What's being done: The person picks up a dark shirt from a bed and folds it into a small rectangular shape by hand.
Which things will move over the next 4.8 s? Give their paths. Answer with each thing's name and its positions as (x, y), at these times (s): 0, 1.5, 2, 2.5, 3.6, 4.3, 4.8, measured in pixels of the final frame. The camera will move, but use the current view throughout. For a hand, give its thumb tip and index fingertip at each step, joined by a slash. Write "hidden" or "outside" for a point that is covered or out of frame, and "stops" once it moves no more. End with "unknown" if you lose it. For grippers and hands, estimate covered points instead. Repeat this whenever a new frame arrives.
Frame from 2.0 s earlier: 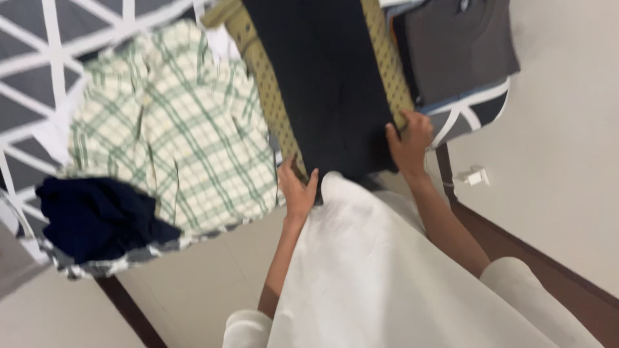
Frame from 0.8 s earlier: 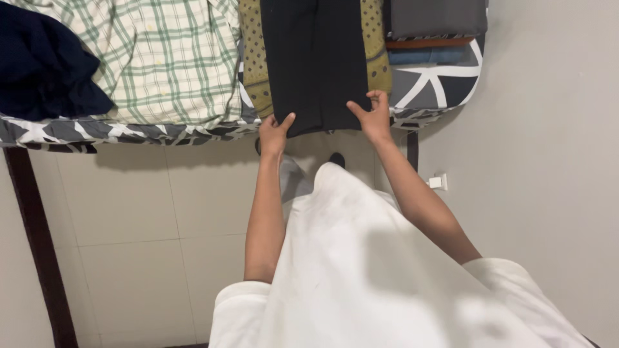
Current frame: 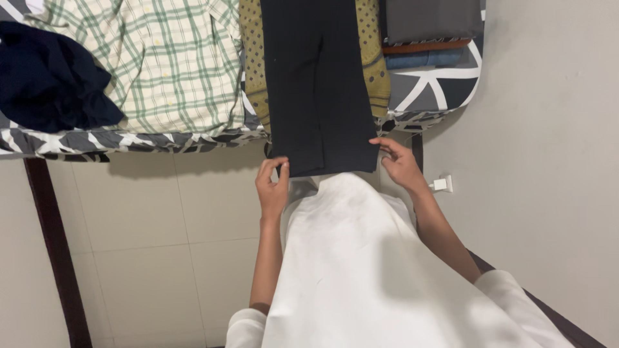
black T-shirt with white logo: (317, 82) (310, 14) (317, 10) outside (318, 12) (316, 27) (314, 29)
left hand: (288, 165)/(283, 158) (272, 29)/(271, 23) (284, 28)/(277, 25) (293, 27)/(274, 15) (273, 93)/(263, 74) (286, 82)/(275, 84) (282, 87)/(282, 87)
right hand: (382, 159)/(373, 143) (365, 23)/(373, 16) (357, 26)/(369, 23) (349, 22)/outside (392, 61)/(398, 38) (361, 75)/(376, 72) (369, 72)/(372, 75)

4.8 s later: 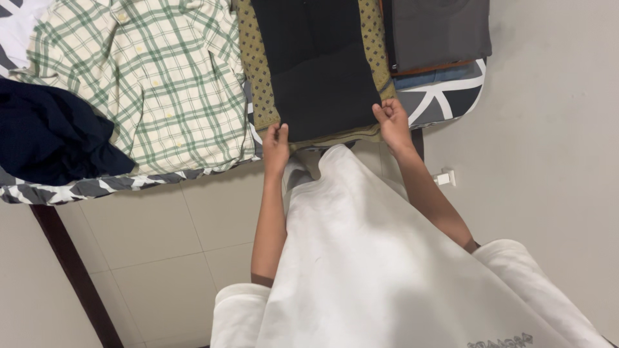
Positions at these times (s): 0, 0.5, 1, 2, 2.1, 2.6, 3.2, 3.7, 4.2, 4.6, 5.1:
left hand: (286, 126)/(284, 123) (286, 134)/(266, 122) (295, 130)/(304, 102) (288, 75)/(261, 54) (284, 64)/(258, 47) (272, 32)/(266, 25) (237, 29)/(250, 48) (270, 37)/(270, 45) (249, 44)/(248, 49) (249, 68)/(254, 74) (275, 82)/(269, 81)
right hand: (376, 105)/(379, 106) (366, 125)/(386, 93) (358, 128)/(344, 94) (364, 56)/(382, 24) (361, 45)/(379, 16) (342, 31)/(350, 5) (368, 23)/(377, 16) (357, 17)/(362, 27) (359, 28)/(365, 32) (373, 35)/(372, 38) (365, 59)/(366, 61)

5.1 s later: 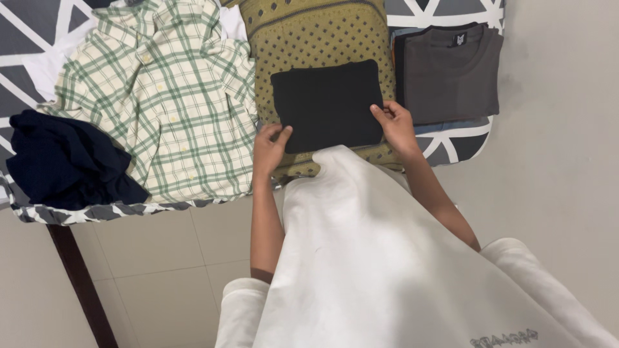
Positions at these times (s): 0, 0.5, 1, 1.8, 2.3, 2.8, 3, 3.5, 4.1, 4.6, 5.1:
black T-shirt with white logo: (328, 106) (329, 105) (326, 111) (307, 108) (307, 108) (307, 108) (307, 108) (307, 86) (315, 63) (330, 99) (328, 98)
left hand: (287, 122)/(282, 120) (283, 92)/(283, 93) (276, 97)/(263, 89) (310, 96)/(291, 69) (288, 83)/(271, 59) (285, 76)/(272, 50) (285, 77)/(270, 46) (266, 95)/(247, 83) (277, 98)/(261, 70) (281, 161)/(284, 142) (297, 135)/(287, 134)
right hand: (373, 104)/(374, 106) (369, 79)/(369, 81) (367, 82)/(373, 74) (323, 95)/(333, 64) (302, 89)/(312, 62) (302, 75)/(310, 46) (303, 70)/(311, 41) (341, 71)/(363, 64) (353, 86)/(364, 57) (400, 123)/(394, 115) (377, 116)/(383, 119)

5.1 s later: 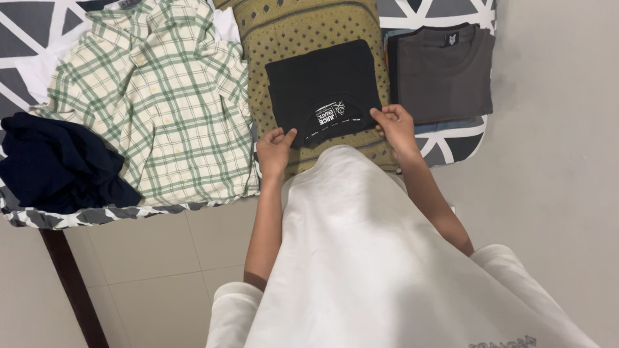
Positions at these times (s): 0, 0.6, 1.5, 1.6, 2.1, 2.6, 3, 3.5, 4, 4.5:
left hand: (292, 130)/(282, 129) (286, 145)/(280, 140) (285, 96)/(284, 99) (283, 99)/(280, 99) (287, 128)/(283, 134) (283, 131)/(278, 134) (280, 101)/(277, 109) (288, 132)/(277, 137) (275, 116)/(272, 120) (275, 109)/(275, 114)
right hand: (374, 110)/(380, 113) (373, 122)/(377, 118) (368, 100)/(370, 95) (370, 97)/(371, 93) (368, 106)/(377, 105) (373, 103)/(376, 101) (361, 79)/(370, 82) (369, 107)/(376, 105) (373, 85)/(363, 89) (360, 89)/(368, 87)

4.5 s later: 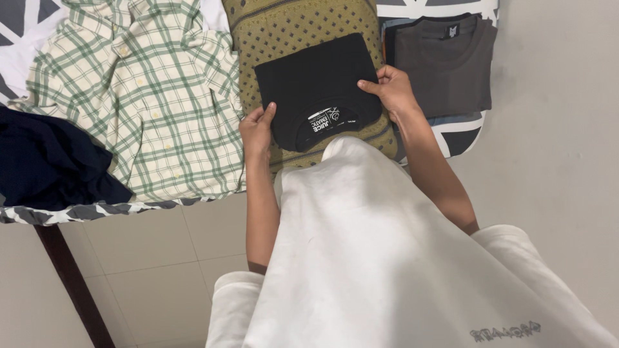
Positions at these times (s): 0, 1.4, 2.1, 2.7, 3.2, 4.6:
left hand: (273, 103)/(273, 108) (259, 78)/(265, 81) (280, 127)/(276, 133) (283, 132)/(277, 139) (285, 131)/(272, 138) (299, 111)/(297, 108)
right hand: (360, 81)/(368, 79) (362, 64)/(367, 65) (365, 95)/(370, 92) (371, 101)/(380, 104) (352, 116)/(353, 106) (327, 113)/(319, 99)

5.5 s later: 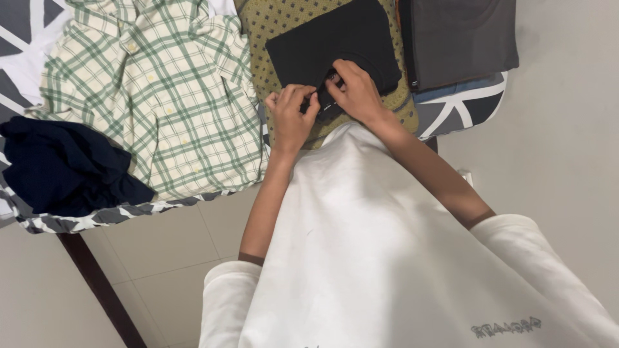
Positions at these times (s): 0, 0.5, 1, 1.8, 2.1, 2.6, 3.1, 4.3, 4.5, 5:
black T-shirt with white logo: (333, 54) (333, 57) (330, 64) (353, 84) (370, 105) (408, 105) (411, 119) (394, 93) (393, 93) (389, 95)
left hand: (317, 96)/(314, 91) (316, 110)/(311, 102) (320, 111)/(305, 81) (331, 124)/(326, 129) (371, 149)/(376, 153) (378, 158)/(368, 176) (365, 127)/(327, 90) (334, 85)/(325, 81) (335, 87)/(323, 87) (334, 93)/(330, 98)
right hand: (330, 81)/(334, 68) (369, 67)/(373, 49) (372, 77)/(383, 48) (363, 131)/(361, 129) (380, 144)/(389, 141) (429, 131)/(455, 118) (469, 97)/(480, 41) (438, 42)/(440, 37) (436, 43)/(442, 36) (438, 44)/(434, 47)

